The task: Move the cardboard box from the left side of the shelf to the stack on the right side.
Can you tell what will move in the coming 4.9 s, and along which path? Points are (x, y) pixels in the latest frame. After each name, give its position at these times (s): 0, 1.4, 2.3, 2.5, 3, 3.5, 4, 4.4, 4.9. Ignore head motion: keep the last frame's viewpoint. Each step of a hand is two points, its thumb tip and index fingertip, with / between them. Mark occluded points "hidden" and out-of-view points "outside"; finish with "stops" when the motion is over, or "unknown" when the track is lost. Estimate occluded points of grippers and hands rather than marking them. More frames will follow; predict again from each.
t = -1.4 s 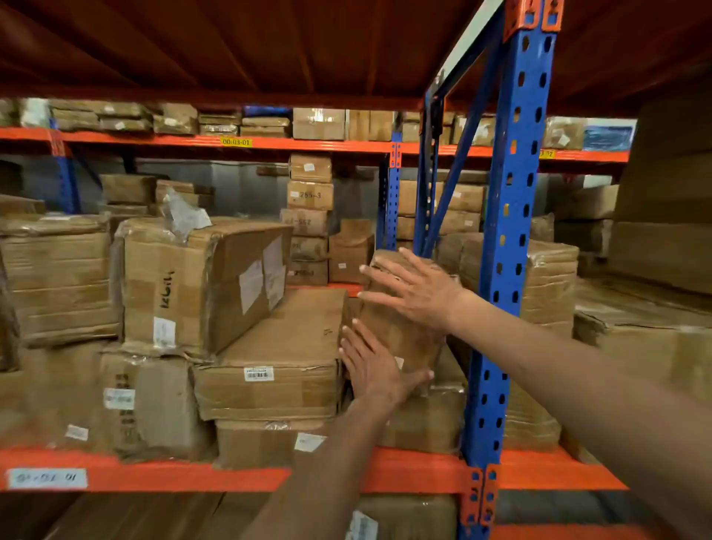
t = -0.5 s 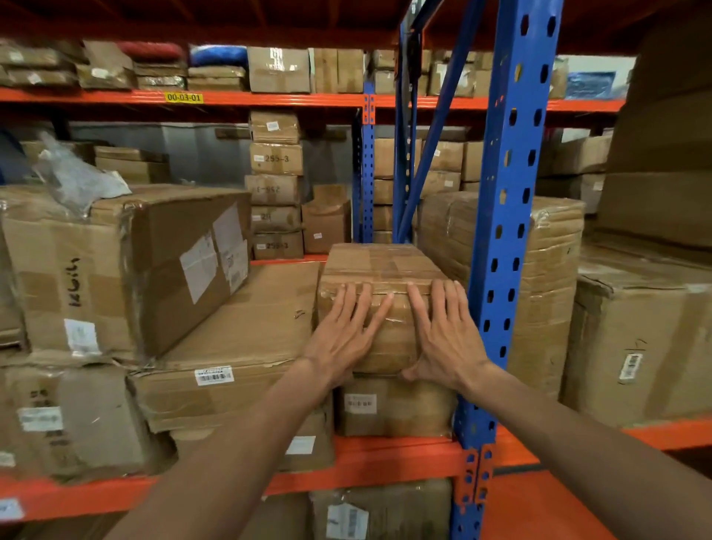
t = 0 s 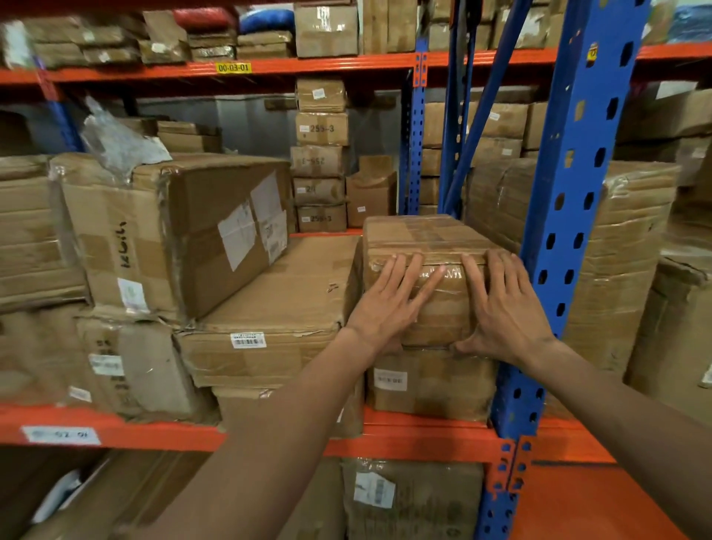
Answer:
small taped cardboard box: (428, 284) (425, 303) stops
cardboard box marked 'lebih': (172, 234) (146, 242) (397, 188) (441, 210) (439, 207) (380, 191) stops
creased cardboard box: (36, 234) (36, 234) (36, 234) (36, 234) (36, 234) (36, 234) (36, 234) (36, 228) (137, 206)
left hand: (410, 330)/(437, 262) (183, 302)/(65, 242) (363, 257)/(357, 123) (398, 269)/(433, 148) (404, 265)/(432, 147) (251, 243)/(176, 156) (93, 261)/outside (94, 268)/outside (113, 274)/(53, 176)
right hand: (451, 356)/(474, 257) (176, 219)/(90, 208) (427, 244)/(416, 107) (468, 276)/(491, 154) (463, 267)/(482, 153) (313, 215)/(312, 129) (69, 206)/outside (73, 201)/outside (158, 238)/(89, 151)

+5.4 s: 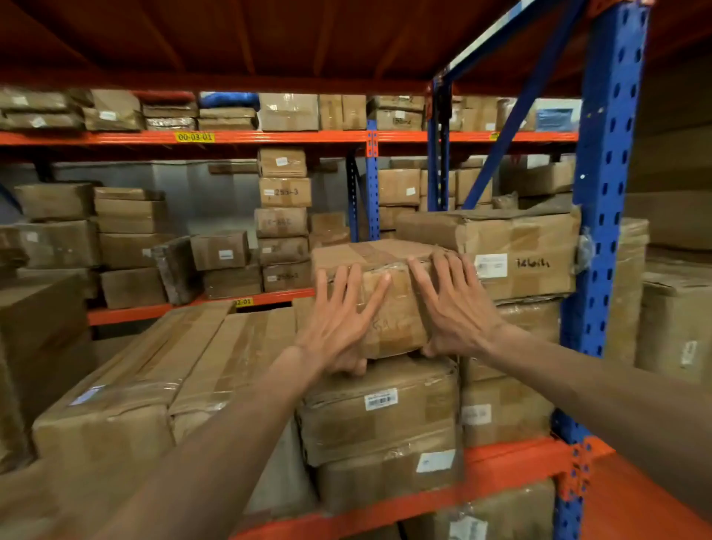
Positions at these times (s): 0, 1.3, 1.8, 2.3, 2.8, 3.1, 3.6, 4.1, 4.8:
creased cardboard box: (378, 301) (353, 293) stops
flat cardboard box with handwritten numbers: outside outside outside outside (220, 222) (367, 248) (390, 250) (338, 240) (338, 240)
cardboard box marked '5HR': (39, 356) (39, 356) (39, 356) (39, 356) (39, 356) (39, 356) (39, 356) (39, 356) outside
left hand: (368, 366)/(384, 270) (19, 323)/outside outside outside (133, 210)/(120, 200) (323, 247)/(296, 223) (359, 260)/(330, 235) (153, 299)/(65, 267) (24, 424)/outside
right hand: (421, 356)/(416, 254) (129, 326)/(143, 264) outside outside (220, 215)/(238, 197) (384, 246)/(395, 221) (413, 256)/(422, 229) (269, 265)/(258, 209) outside

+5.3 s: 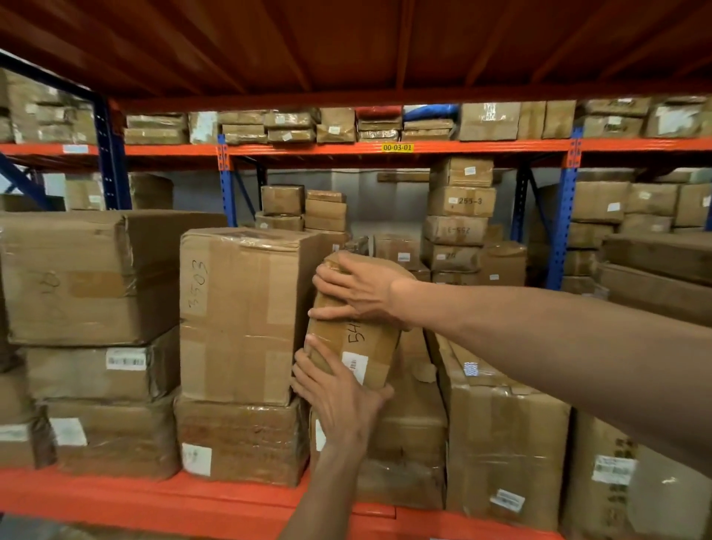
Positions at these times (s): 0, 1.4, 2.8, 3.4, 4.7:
cardboard box marked '5HR': (358, 325) outside (528, 331) stops
large cardboard box marked '503': (247, 314) (247, 314) (250, 316) (321, 308) (351, 345)
left hand: (399, 392)/(310, 340) (630, 422)/(672, 316) (263, 342)/(170, 295) (328, 350)/(301, 257) (331, 347)/(320, 293)
right hand: (388, 308)/(305, 304) outside (263, 318)/(213, 247) (342, 337)/(374, 245) (383, 363)/(401, 302)

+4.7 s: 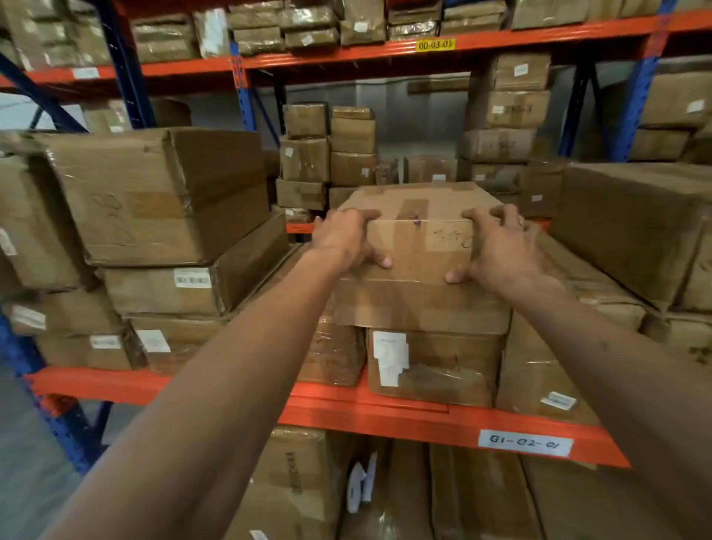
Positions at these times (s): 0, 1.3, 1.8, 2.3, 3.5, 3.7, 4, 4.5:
large cardboard box marked '503': (421, 256) (120, 223) (120, 223) (120, 223) (120, 223) (120, 223) hidden hidden
cardboard box marked '1028': (156, 195) (93, 189) (142, 169) (216, 241) (238, 246) (213, 235) stops
cardboard box with pale patch and barcode: (39, 223) (39, 223) (39, 223) (39, 223) (39, 223) (39, 223) (7, 217) (20, 209)
left hand: (392, 262)/(377, 209) (147, 230)/(92, 204) (157, 194)/(135, 149) (207, 238)/(212, 184) (142, 235)/(73, 188) (61, 239)/outside (56, 242)/outside (97, 244)/(25, 191)
right hand: (446, 277)/(464, 215) (154, 202)/(158, 124) (201, 198)/(260, 144) (247, 277)/(307, 259) (236, 269)/(260, 188) (145, 250)/(114, 158) (42, 197)/outside (54, 201)/(20, 151)

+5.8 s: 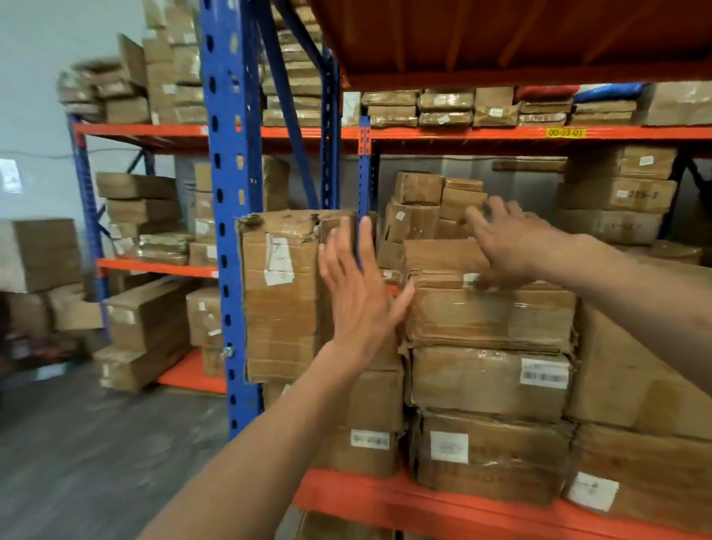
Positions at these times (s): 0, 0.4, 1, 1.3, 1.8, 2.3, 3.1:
worn cardboard box with torn white label: (287, 295) (282, 300) (338, 281) (354, 272) (354, 279) (344, 301) (335, 315)
left hand: (418, 278)/(361, 220) (333, 350)/(229, 317) (311, 355)/(289, 268) (315, 349)/(295, 263) (307, 358)/(297, 262) (296, 371)/(305, 276) (321, 369)/(318, 296)
right hand: (472, 292)/(460, 217) (297, 263)/(222, 239) (369, 319)/(350, 232) (410, 315)/(421, 228) (400, 319)/(397, 225) (360, 304)/(371, 260) (352, 369)/(357, 291)

